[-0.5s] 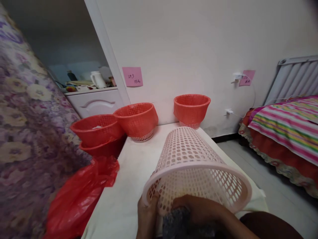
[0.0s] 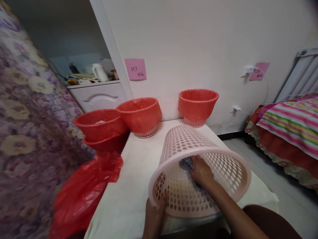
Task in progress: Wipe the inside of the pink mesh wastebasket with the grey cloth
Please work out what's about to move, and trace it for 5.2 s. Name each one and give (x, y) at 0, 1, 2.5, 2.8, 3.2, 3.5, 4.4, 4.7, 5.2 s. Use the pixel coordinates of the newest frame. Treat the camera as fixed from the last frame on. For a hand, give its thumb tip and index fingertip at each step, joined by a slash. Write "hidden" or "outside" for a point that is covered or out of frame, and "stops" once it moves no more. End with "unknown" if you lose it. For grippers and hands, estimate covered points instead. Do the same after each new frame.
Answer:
pink mesh wastebasket: (194, 169) (198, 170) hidden (194, 166) (195, 164) (195, 164) (197, 166) (198, 166) (202, 168)
grey cloth: (187, 165) (191, 168) (183, 189) (181, 187) (186, 168) (181, 183) (180, 182) (185, 191) (185, 167)
right hand: (193, 170)/(189, 157) (198, 177)/(190, 163) (186, 202)/(179, 184) (189, 202)/(178, 181) (195, 178)/(190, 165) (185, 196)/(180, 182) (184, 194)/(180, 180) (191, 200)/(181, 183) (190, 178)/(187, 166)

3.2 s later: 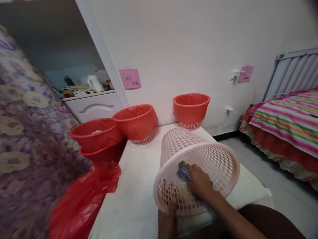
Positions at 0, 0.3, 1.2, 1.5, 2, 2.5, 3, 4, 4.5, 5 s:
pink mesh wastebasket: (191, 167) (192, 168) (193, 169) (194, 169) (198, 171) (197, 171) (202, 176) (191, 168) (193, 167) (202, 169)
grey cloth: (184, 172) (179, 187) (179, 187) (183, 194) (183, 172) (181, 205) (183, 180) (185, 165) (179, 205) (188, 167)
right hand: (193, 182)/(187, 168) (183, 201)/(179, 186) (182, 199)/(178, 184) (189, 203)/(179, 187) (188, 181)/(185, 170) (188, 216)/(174, 198) (190, 189)/(184, 174) (191, 171)/(188, 160) (187, 220)/(173, 201) (195, 174)/(192, 161)

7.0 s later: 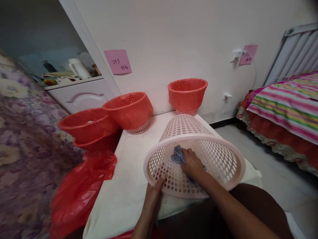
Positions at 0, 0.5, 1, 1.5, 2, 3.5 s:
pink mesh wastebasket: (191, 155) (188, 154) (190, 156) (187, 155) (202, 160) hidden
grey cloth: (178, 156) (170, 188) (176, 159) (169, 189) (186, 168) (170, 172)
left hand: (163, 173)/(160, 164) (161, 171)/(161, 165) (162, 174)/(159, 165) (159, 173)/(159, 165) (172, 178)/(167, 165) unknown
right hand: (185, 163)/(182, 150) (177, 199)/(167, 183) (183, 167)/(180, 153) (176, 201)/(164, 185) (183, 152)/(181, 143) (180, 182)/(174, 167)

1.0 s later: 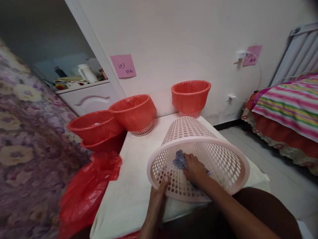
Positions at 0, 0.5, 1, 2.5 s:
pink mesh wastebasket: (194, 158) (191, 157) (206, 162) hidden
grey cloth: (180, 161) (174, 190) (190, 170) (174, 173)
left hand: (166, 175)/(163, 166) (163, 174)/(163, 167) (176, 180)/(171, 167) unknown
right hand: (187, 169)/(184, 155) (180, 202)/(168, 186) (186, 153)/(185, 145) (184, 184)/(178, 168)

